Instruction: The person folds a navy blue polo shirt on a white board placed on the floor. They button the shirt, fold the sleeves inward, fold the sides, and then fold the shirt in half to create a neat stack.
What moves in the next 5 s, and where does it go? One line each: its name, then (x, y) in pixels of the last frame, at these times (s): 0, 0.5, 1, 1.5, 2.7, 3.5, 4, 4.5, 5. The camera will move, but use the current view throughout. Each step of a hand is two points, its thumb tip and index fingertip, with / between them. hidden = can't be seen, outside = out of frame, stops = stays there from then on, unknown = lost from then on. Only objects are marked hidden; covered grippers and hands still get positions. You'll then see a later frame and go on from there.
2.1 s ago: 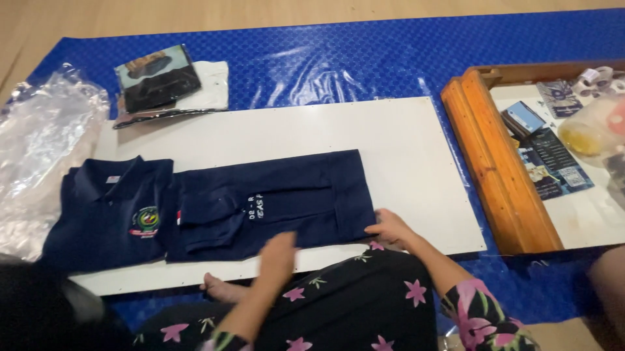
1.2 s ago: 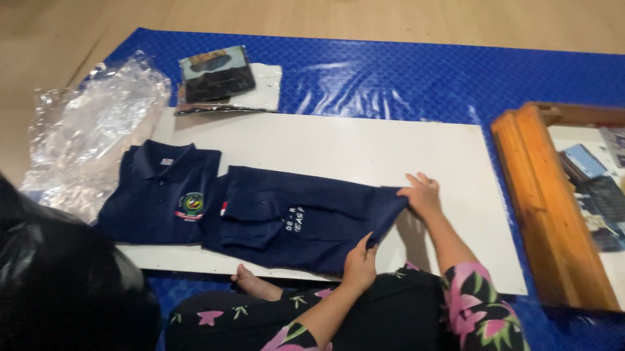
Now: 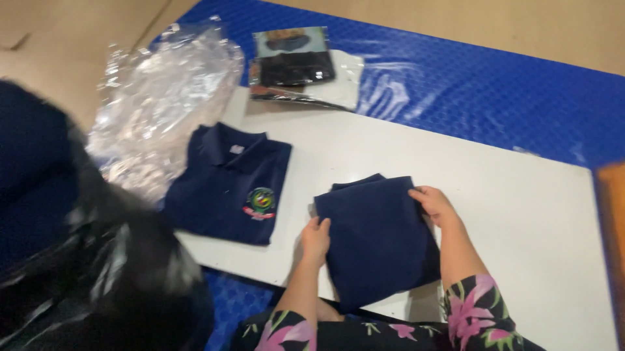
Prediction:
navy polo shirt with chest logo: (376, 239) (373, 234) (369, 231) (370, 232) (373, 219) (369, 212) (375, 214) (376, 221) (374, 220)
left hand: (329, 218)/(322, 217) (320, 209)/(319, 208) (311, 198)/(313, 200) (326, 199)/(312, 199) (313, 247)/(308, 241) (320, 256)/(316, 242) (326, 246)/(322, 240) (320, 254)/(317, 247) (303, 239)/(302, 237)
right hand: (407, 191)/(407, 191) (409, 186)/(410, 185) (410, 183)/(411, 185) (399, 190)/(409, 196) (435, 255)/(434, 249) (416, 252)/(419, 246) (425, 248)/(424, 242) (436, 253)/(438, 251) (433, 251)/(432, 253)

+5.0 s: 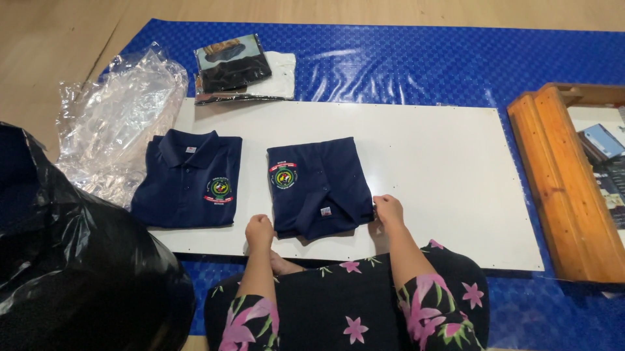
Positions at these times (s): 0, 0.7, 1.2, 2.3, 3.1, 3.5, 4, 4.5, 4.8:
navy polo shirt with chest logo: (319, 187) (319, 190) (316, 197) (325, 194) (321, 198) stops
left hand: (264, 218)/(264, 218) (281, 222)/(274, 221) (278, 204)/(274, 210) (280, 153)/(286, 175) (268, 164)/(268, 171) (268, 162)/(268, 157) (283, 167)/(268, 161) (297, 187)/(280, 173) (317, 208)/(307, 193)
right hand: (371, 201)/(373, 204) (361, 209)/(369, 202) (350, 188)/(354, 174) (300, 198)/(309, 175) (299, 195)/(308, 173) (321, 164)/(324, 150) (341, 156)/(351, 144) (354, 175)/(354, 164) (328, 203)/(338, 186)

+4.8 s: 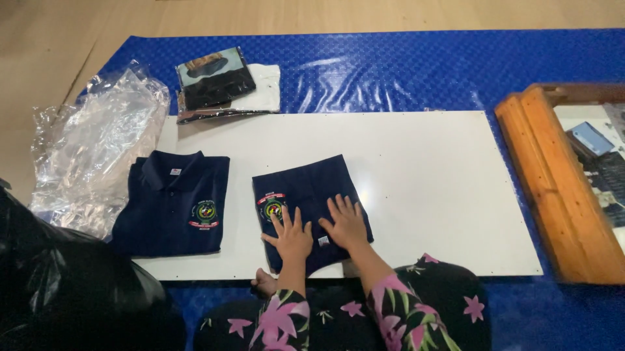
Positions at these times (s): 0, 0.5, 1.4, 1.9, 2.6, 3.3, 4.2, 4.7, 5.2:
left hand: (309, 224)/(297, 209) (335, 235)/(327, 238) (349, 243)/(343, 244) (352, 241)/(341, 240) (343, 236)/(338, 236) (358, 255)/(348, 255) (334, 265)/(336, 264) (353, 259)/(352, 261) (268, 247)/(273, 252)
right hand: (320, 219)/(329, 200) (382, 232)/(382, 230) (377, 236)/(374, 241) (367, 216)/(362, 212) (366, 234)/(359, 233) (359, 230)/(347, 227) (357, 242)/(350, 242) (355, 241)/(349, 242) (354, 266)/(345, 258)

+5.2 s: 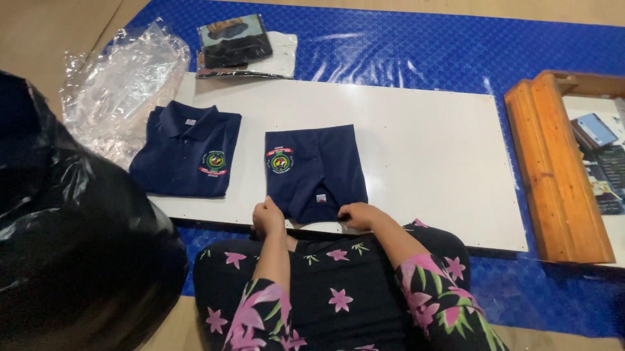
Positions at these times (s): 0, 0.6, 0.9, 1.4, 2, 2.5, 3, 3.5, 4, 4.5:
navy polo shirt with chest logo: (314, 175) (313, 175) (316, 173) (321, 173) (321, 174) (314, 173) (212, 130) (194, 148) (193, 148) (201, 132)
left hand: (266, 198)/(270, 205) (272, 202)/(265, 205) (281, 202)/(270, 202) (247, 155)/(223, 147) (279, 171)/(273, 182) (272, 167)/(268, 175) (166, 118)/(159, 124) (137, 153)/(134, 145) (137, 152)/(128, 136) (166, 159)/(140, 151)
right hand: (345, 224)/(338, 217) (361, 191)/(368, 182) (355, 194)/(364, 190) (361, 195)/(368, 192) (358, 175)/(363, 179) (345, 179)/(347, 171) (249, 147)/(251, 132) (216, 173)/(228, 154) (222, 171)/(239, 158) (253, 137)/(260, 128)

